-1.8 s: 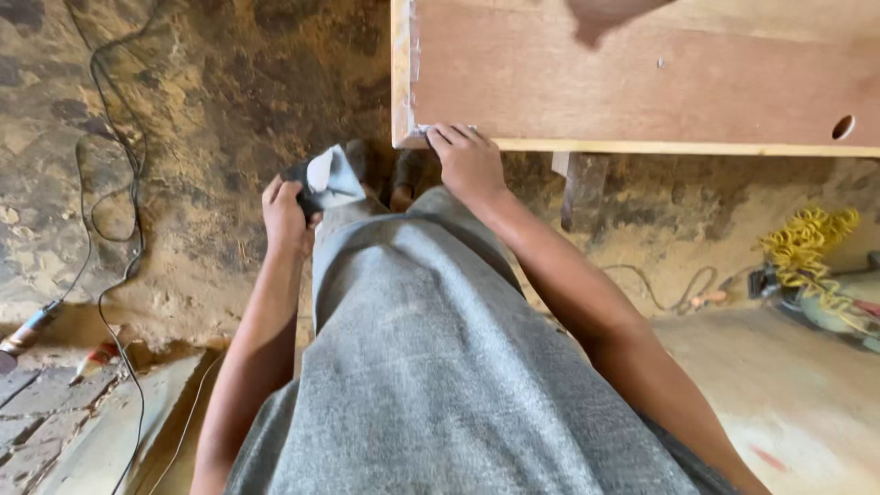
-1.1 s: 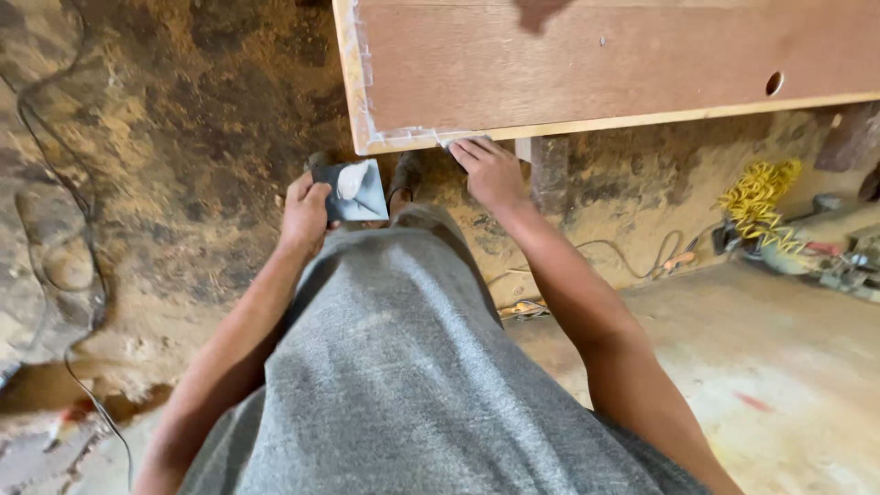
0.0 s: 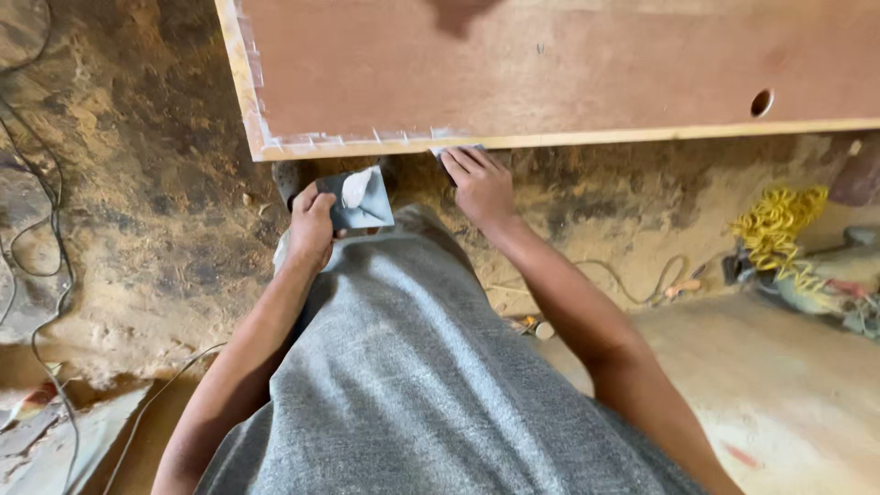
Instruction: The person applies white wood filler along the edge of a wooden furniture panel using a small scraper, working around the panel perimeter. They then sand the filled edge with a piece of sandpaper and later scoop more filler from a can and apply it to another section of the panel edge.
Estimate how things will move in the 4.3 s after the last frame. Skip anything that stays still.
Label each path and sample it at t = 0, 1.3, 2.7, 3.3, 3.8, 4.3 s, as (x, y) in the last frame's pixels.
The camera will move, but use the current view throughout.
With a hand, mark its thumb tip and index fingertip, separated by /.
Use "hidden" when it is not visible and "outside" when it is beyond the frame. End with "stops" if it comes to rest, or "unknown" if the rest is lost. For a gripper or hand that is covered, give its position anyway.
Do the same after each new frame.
wide metal scraper with a blob of white filler: (355, 199) (323, 186) (279, 206) (273, 202) (283, 161) (242, 194)
small dark metal scraper: (454, 155) (372, 157) (335, 140) (305, 170) (346, 207) (267, 105)
left hand: (331, 194)/(337, 182) (299, 185)/(307, 176) (253, 211)/(261, 202) (250, 208)/(257, 199) (259, 165)/(266, 157) (219, 204)/(221, 192)
right hand: (458, 166)/(444, 149) (384, 175)/(379, 144) (357, 143)/(345, 138) (332, 186)/(312, 173) (359, 207)/(346, 184) (257, 81)/(274, 68)

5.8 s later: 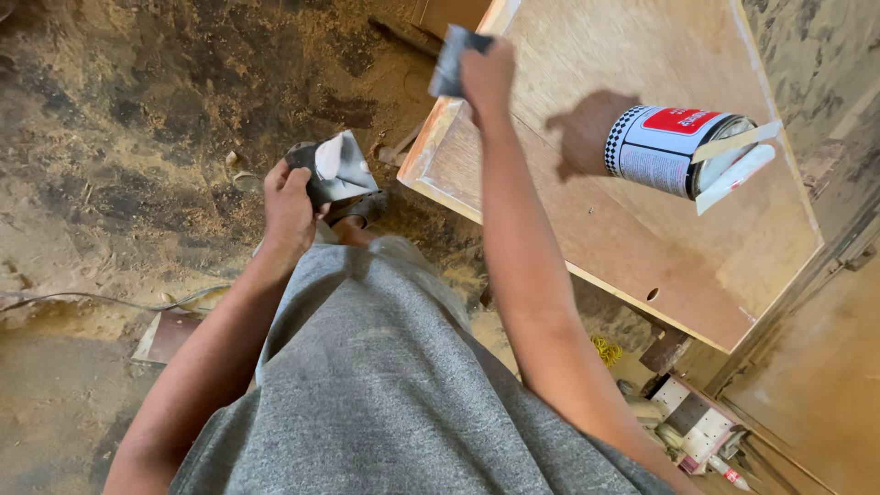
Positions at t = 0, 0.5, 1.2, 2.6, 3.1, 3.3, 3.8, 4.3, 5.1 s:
wide metal scraper with a blob of white filler: (333, 169) (334, 169) (351, 181) (478, 239) (464, 192) (446, 205) (439, 232) (459, 244) (439, 253)
small dark metal scraper: (458, 60) (458, 115) hidden (504, 265) (520, 247) (514, 232) (525, 247) (540, 255) (517, 227)
left hand: (303, 170)/(307, 160) (304, 167)/(311, 159) (325, 172)/(337, 166) (475, 221)/(478, 227) (455, 178)/(453, 176) (433, 192)/(432, 185) (429, 217)/(435, 218) (451, 230)/(455, 230) (425, 245)/(426, 238)
right hand: (474, 44)/(477, 33) (461, 106)/(458, 85) (439, 210)/(425, 195) (536, 270)/(515, 263) (538, 258)/(516, 244) (513, 243)/(503, 228) (525, 261)/(518, 246) (537, 273)/(535, 255) (519, 239)/(518, 228)

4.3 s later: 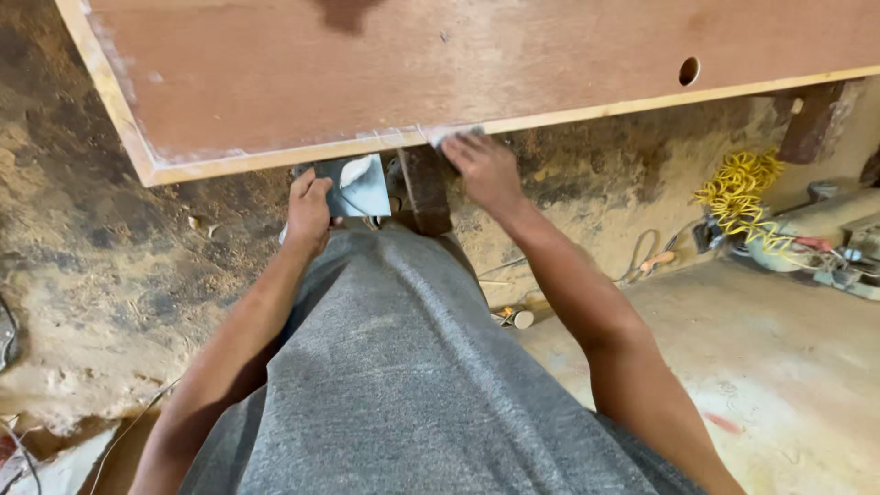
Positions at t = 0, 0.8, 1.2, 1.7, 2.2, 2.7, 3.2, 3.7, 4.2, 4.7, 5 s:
wide metal scraper with a blob of white filler: (353, 187) (345, 210) (307, 228) (340, 211) (379, 202) (346, 214) (376, 202) (399, 200) (410, 178) (366, 202) (360, 197)
small dark metal scraper: (452, 136) (400, 124) (335, 144) (464, 133) (482, 126) (388, 134) (495, 140) (482, 123) (472, 130) (428, 128) (462, 126)
left hand: (329, 181)/(339, 175) (316, 213)/(316, 204) (279, 232)/(283, 229) (313, 206)/(315, 209) (352, 202)/(357, 196) (319, 216)/(325, 218) (351, 197)/(362, 193) (376, 195)/(382, 191) (385, 179)/(390, 174) (339, 203)/(341, 201) (333, 194)/(341, 189)
right hand: (467, 160)/(445, 142) (410, 136)/(407, 122) (347, 153)/(330, 135) (480, 141)/(450, 137) (501, 142)/(487, 132) (416, 150)/(383, 137) (503, 147)/(487, 134) (483, 139)/(461, 130) (472, 138)/(455, 126) (433, 159)/(418, 132) (467, 133)/(444, 124)

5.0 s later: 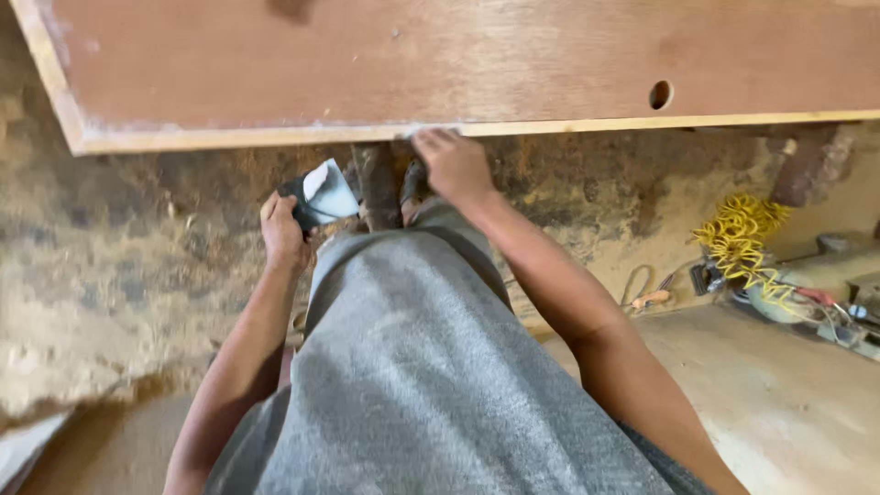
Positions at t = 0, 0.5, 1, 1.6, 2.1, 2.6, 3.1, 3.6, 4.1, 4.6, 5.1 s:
wide metal scraper with a blob of white filler: (319, 195) (363, 181) (356, 182) (354, 192) (401, 163) (383, 158) (325, 187) (315, 170) (323, 161) (387, 164) (437, 272)
small dark metal scraper: (426, 133) (463, 134) (408, 128) (461, 140) (461, 153) (516, 141) (496, 133) (486, 132) (522, 131) (425, 128) (421, 119)
left hand: (291, 190)/(300, 186) (338, 173)/(346, 170) (327, 181)/(334, 172) (327, 193)/(337, 184) (376, 162)/(385, 156) (356, 156)/(366, 151) (300, 192)/(305, 184) (291, 180)/(295, 168) (298, 172)/(301, 162) (358, 171)/(361, 158) (440, 293)/(437, 287)
right hand: (430, 141)/(409, 131) (462, 142)/(445, 125) (417, 136)/(409, 126) (442, 164)/(442, 137) (463, 175)/(461, 145) (527, 125)/(528, 120) (522, 102)/(522, 98) (495, 87)/(486, 83) (528, 114)/(526, 115) (444, 123)/(414, 130) (411, 102)/(422, 124)

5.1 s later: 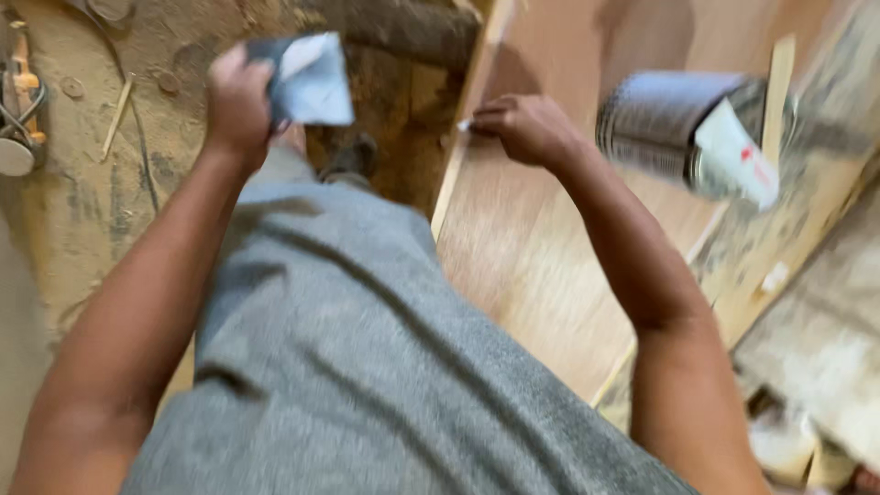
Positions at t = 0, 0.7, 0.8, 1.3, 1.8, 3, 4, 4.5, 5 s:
wide metal scraper with a blob of white filler: (303, 80) (217, 158) (216, 161) (223, 174) (245, 156) (403, 152) (466, 151) (371, 141) (390, 158)
small dark metal scraper: (478, 125) (476, 153) (476, 156) (465, 174) (482, 192) (430, 259) (399, 239) (442, 227) (432, 257)
left hand: (265, 73)/(277, 71) (179, 168)/(185, 167) (179, 171)/(181, 166) (171, 172)/(179, 172) (202, 158)/(215, 159) (391, 130)/(409, 131) (470, 120)/(476, 140) (378, 111)/(386, 123) (401, 131)/(409, 143)
right hand: (500, 120)/(472, 125) (481, 170)/(460, 169) (477, 178)/(457, 176) (479, 193)/(454, 193) (475, 204)/(464, 205) (439, 281)/(433, 253) (403, 249)/(406, 224) (432, 242)/(445, 225) (418, 268)/(430, 252)

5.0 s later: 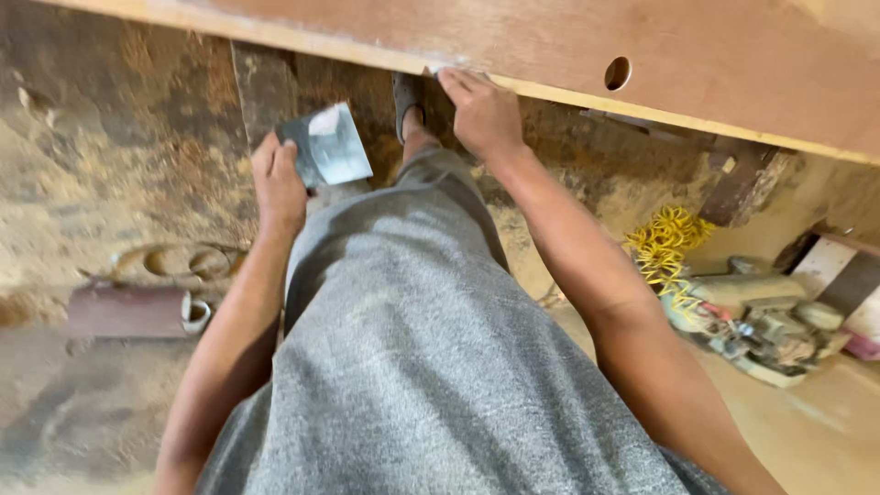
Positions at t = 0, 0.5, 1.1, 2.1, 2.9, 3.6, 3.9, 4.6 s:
wide metal scraper with a blob of white filler: (325, 146) (347, 143) (347, 137) (365, 129) (275, 119) (287, 126) (292, 124) (317, 128)
small dark metal scraper: (445, 71) (481, 86) (479, 103) (405, 108) (362, 73) (440, 92) (454, 99) (480, 121)
left hand: (290, 139)/(303, 123) (314, 136)/(329, 128) (314, 126)/(333, 119) (341, 105)/(359, 108) (235, 113)/(247, 94) (250, 115)/(264, 102) (257, 115)/(277, 108) (284, 112)/(299, 102)
right hand: (458, 94)/(439, 73) (485, 105)/(467, 76) (484, 115)/(462, 97) (427, 112)/(394, 100) (372, 83)/(355, 56) (447, 109)/(433, 84) (465, 105)/(445, 94) (472, 149)/(466, 115)

